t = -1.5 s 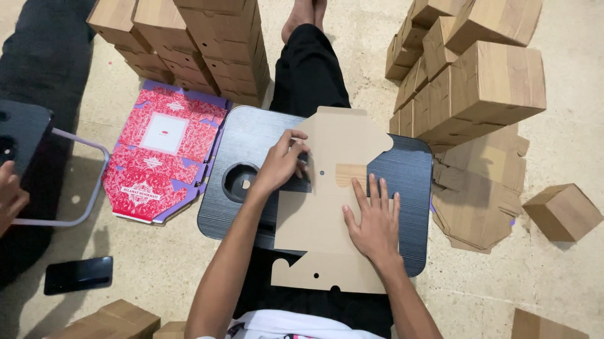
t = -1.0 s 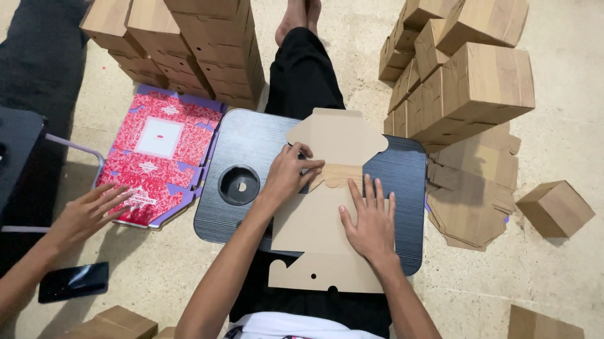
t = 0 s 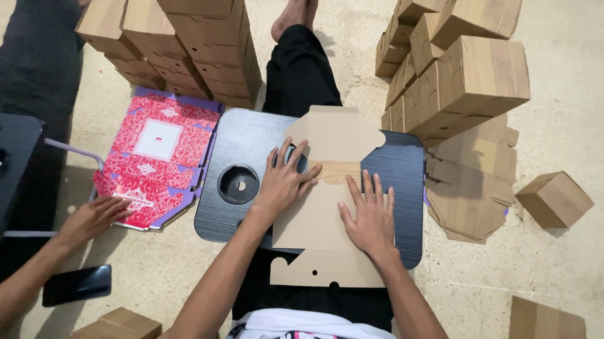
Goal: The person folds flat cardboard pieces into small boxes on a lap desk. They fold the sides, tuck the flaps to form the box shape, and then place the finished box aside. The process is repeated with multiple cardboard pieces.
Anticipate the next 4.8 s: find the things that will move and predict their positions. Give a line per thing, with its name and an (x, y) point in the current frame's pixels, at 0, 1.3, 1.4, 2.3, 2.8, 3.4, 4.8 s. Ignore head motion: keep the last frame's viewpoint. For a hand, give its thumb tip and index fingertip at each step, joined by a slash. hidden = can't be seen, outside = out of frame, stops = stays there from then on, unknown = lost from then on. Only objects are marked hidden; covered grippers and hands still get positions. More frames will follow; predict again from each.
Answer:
flat brown cardboard box blank: (327, 199) (335, 196) (335, 195) (326, 189) stops
left hand: (318, 182)/(321, 171) (300, 173)/(284, 153) (298, 175)/(282, 155) (312, 186)/(283, 179) (316, 190)/(283, 175) (313, 191)/(284, 174) (318, 236)/(321, 183)
right hand: (340, 203)/(347, 178) (358, 199)/(376, 174) (358, 198)/(379, 174) (345, 187)/(358, 164) (344, 185)/(358, 163) (343, 183)/(356, 162) (373, 226)/(378, 204)

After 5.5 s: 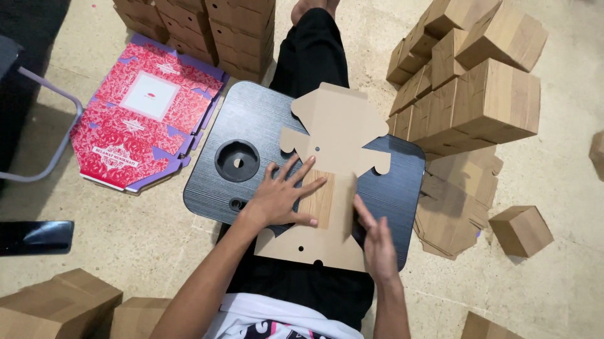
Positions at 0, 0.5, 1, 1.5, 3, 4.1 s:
flat brown cardboard box blank: (328, 181) (330, 180) (330, 178) (331, 180) (331, 174) (336, 170)
left hand: (318, 225)/(326, 177) (328, 212)/(330, 172) (329, 220)/(328, 174) (318, 192)/(325, 166) (285, 211)/(286, 198) (307, 233)/(310, 202)
right hand: (385, 216)/(354, 198) (314, 240)/(332, 210) (326, 180)/(341, 160) (312, 246)/(330, 210) (322, 255)/(322, 229) (323, 228)/(331, 198)

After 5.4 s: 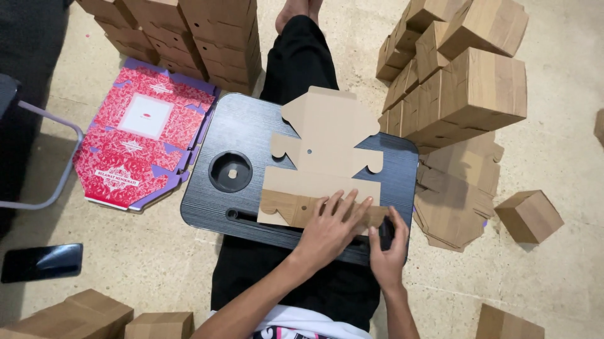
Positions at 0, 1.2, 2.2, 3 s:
flat brown cardboard box blank: (325, 169) (335, 187) (351, 188) (352, 185)
left hand: (361, 230)/(370, 198) (292, 250)/(285, 261) (275, 188)/(271, 169) (284, 194)/(284, 170)
right hand: (374, 228)/(391, 208) (385, 219)/(367, 215) (355, 237)/(354, 219) (302, 215)/(291, 206)

